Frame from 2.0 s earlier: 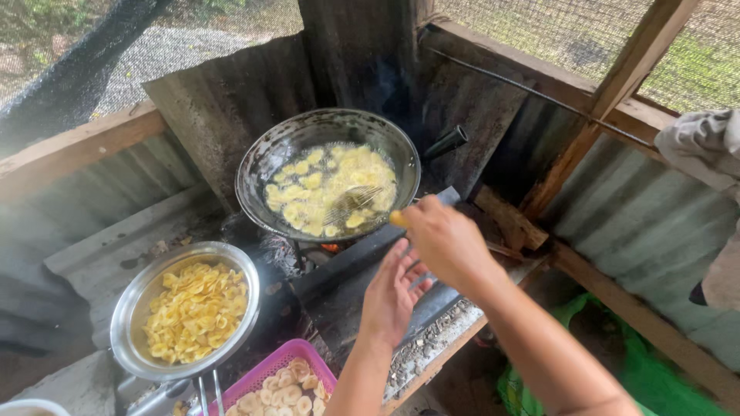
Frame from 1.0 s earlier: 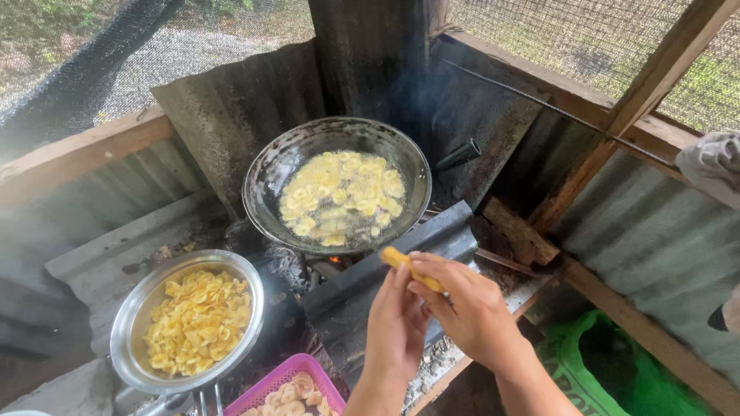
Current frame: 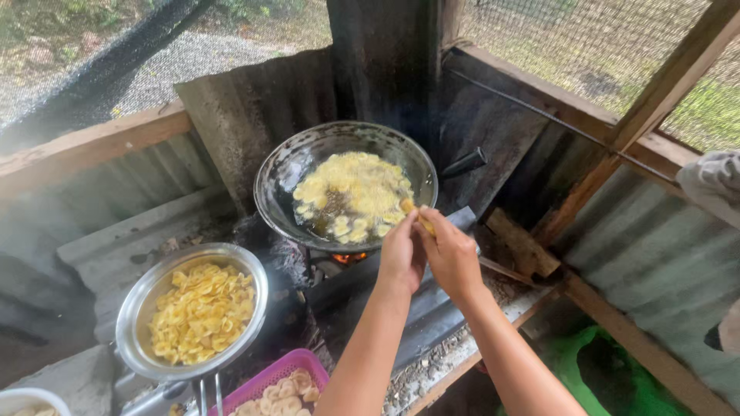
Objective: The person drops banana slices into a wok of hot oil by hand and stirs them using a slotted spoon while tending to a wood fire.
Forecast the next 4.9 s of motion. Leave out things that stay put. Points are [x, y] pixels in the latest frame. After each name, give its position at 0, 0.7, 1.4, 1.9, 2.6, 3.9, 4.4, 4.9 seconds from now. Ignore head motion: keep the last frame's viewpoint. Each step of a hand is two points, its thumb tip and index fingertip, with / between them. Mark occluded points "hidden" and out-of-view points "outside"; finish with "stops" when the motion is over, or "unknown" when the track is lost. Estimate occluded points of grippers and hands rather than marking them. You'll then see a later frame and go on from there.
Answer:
wire skimmer spoon with yellow wooden handle: [404, 203] [402, 212] [393, 230] [413, 197] [377, 186] [392, 238] [385, 238] [405, 228]
left hand: [411, 210]/[422, 210] [425, 229]/[434, 222] [410, 237]/[420, 232] [415, 208]/[430, 206] [386, 196]/[393, 190] [415, 252]/[426, 241] [403, 253]/[414, 242] [416, 242]/[429, 237]
right hand: [420, 227]/[424, 210] [442, 239]/[446, 222] [429, 260]/[427, 236] [423, 230]/[424, 209] [398, 208]/[397, 192] [438, 265]/[431, 237] [422, 264]/[415, 240] [435, 254]/[423, 235]

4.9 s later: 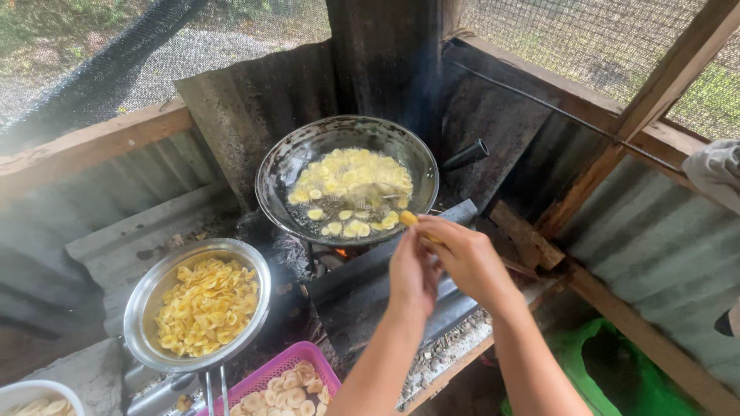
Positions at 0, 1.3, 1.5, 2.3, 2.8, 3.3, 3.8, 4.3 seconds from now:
wire skimmer spoon with yellow wooden handle: [402, 215] [394, 228] [385, 216] [401, 180] [411, 170] [388, 202] [381, 205] [388, 206]
left hand: [414, 229]/[427, 224] [410, 248]/[423, 237] [402, 233]/[418, 224] [416, 205]/[429, 195] [424, 198]/[436, 186] [417, 226]/[431, 213] [399, 224]/[411, 218] [416, 221]/[428, 211]
right hand: [432, 240]/[419, 222] [440, 268]/[426, 241] [420, 244]/[411, 219] [429, 206]/[434, 191] [440, 197]/[444, 183] [431, 228]/[434, 213] [412, 234]/[410, 216] [430, 225]/[425, 209]

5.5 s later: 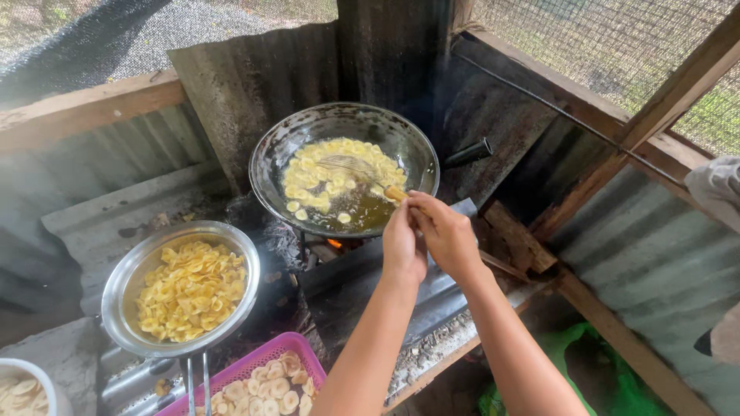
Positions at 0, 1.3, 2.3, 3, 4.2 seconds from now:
wire skimmer spoon with yellow wooden handle: [388, 191] [382, 219] [415, 195] [405, 204] [405, 216]
left hand: [403, 202]/[414, 197] [409, 234]/[422, 222] [424, 224]/[427, 212] [426, 239]/[420, 216] [429, 258]/[431, 230]
right hand: [416, 213]/[412, 197] [429, 239]/[423, 221] [428, 216]/[434, 203] [439, 217]/[436, 208] [436, 230]/[430, 209]

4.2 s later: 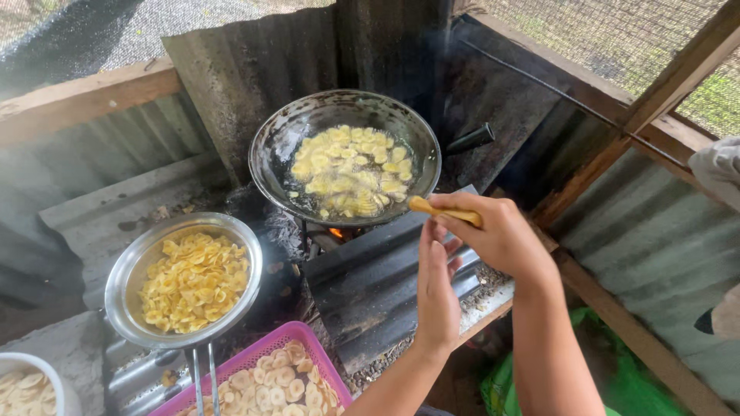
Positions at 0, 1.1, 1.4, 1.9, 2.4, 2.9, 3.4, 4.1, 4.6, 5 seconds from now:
wire skimmer spoon with yellow wooden handle: [410, 202] [422, 161] [411, 162] [379, 189] [369, 184] [340, 180] [395, 198] [415, 206] [431, 164] [426, 153]
left hand: [435, 244]/[436, 216] [424, 238]/[426, 219] [418, 240]/[422, 224] [401, 242]/[402, 222] [384, 243]/[396, 222] [369, 252]/[378, 229] [395, 250]/[405, 231] [402, 250]/[417, 231] [410, 254]/[431, 240] [410, 254]/[431, 240]
right hand: [441, 216]/[436, 195] [441, 174]/[439, 166] [434, 164]/[429, 161] [402, 198]/[398, 189] [384, 206]/[384, 191] [366, 204]/[346, 193] [415, 223]/[404, 202] [447, 233]/[437, 209] [438, 184]/[440, 167] [437, 163]/[439, 155]

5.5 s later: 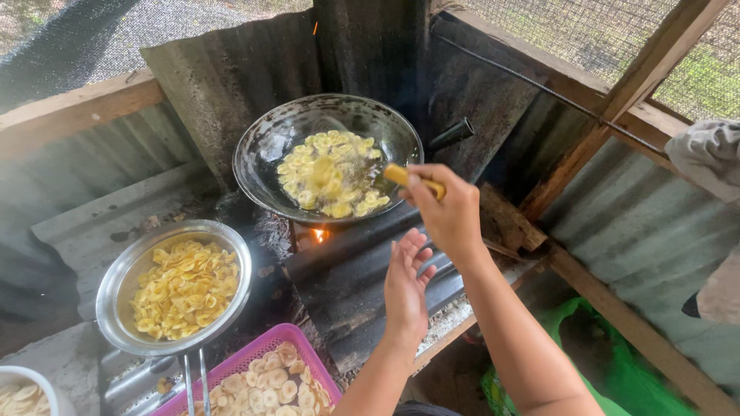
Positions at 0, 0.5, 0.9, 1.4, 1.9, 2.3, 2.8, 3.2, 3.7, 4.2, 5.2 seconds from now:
wire skimmer spoon with yellow wooden handle: [387, 171] [355, 204] [392, 147] [400, 135] [368, 149] [348, 171] [336, 154] [343, 170] [378, 181] [388, 177] [377, 152]
left hand: [395, 244]/[417, 231] [391, 245]/[406, 230] [387, 249]/[408, 236] [383, 252]/[406, 237] [380, 252]/[401, 237] [385, 247]/[407, 236] [371, 253]/[392, 239] [370, 252]/[392, 238] [394, 252]/[417, 240] stops
right hand: [414, 177]/[411, 169] [377, 232]/[374, 214] [403, 169]/[405, 153] [411, 142]/[411, 137] [399, 150]/[392, 147] [357, 188]/[357, 173] [346, 174]/[341, 159] [368, 185]/[344, 176] [393, 202]/[386, 185] [400, 196]/[394, 176] [402, 151]/[398, 148]

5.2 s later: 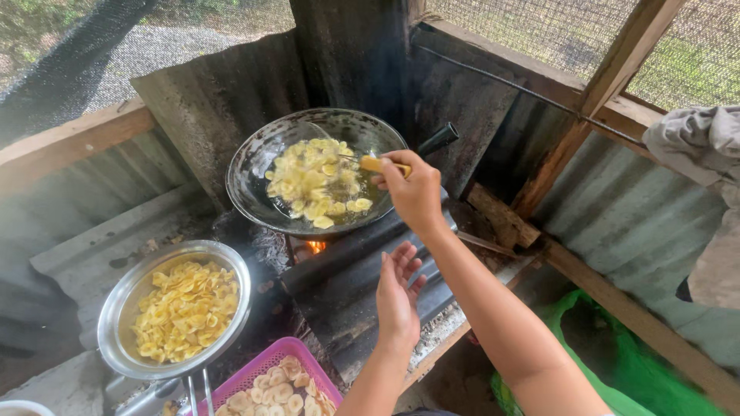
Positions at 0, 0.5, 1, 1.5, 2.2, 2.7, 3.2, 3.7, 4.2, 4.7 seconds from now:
wire skimmer spoon with yellow wooden handle: [362, 162] [332, 170] [332, 173] [335, 174] [355, 195] [383, 169] [369, 166] [325, 189] [323, 186] [322, 180]
left hand: [385, 257]/[408, 246] [372, 258]/[394, 246] [369, 258]/[390, 248] [370, 258]/[393, 248] [384, 256]/[410, 245] [382, 257]/[405, 248] [377, 259]/[400, 248] [374, 258]/[394, 247] [363, 261]/[388, 248] [361, 261]/[385, 251]
right hand: [386, 159]/[382, 157] [340, 189]/[338, 176] [341, 186]/[335, 174] [354, 194]/[340, 180] [375, 220]/[362, 203] [395, 178]/[396, 169] [390, 162]/[386, 161] [337, 206]/[337, 191] [331, 204]/[326, 192] [338, 198]/[325, 191]

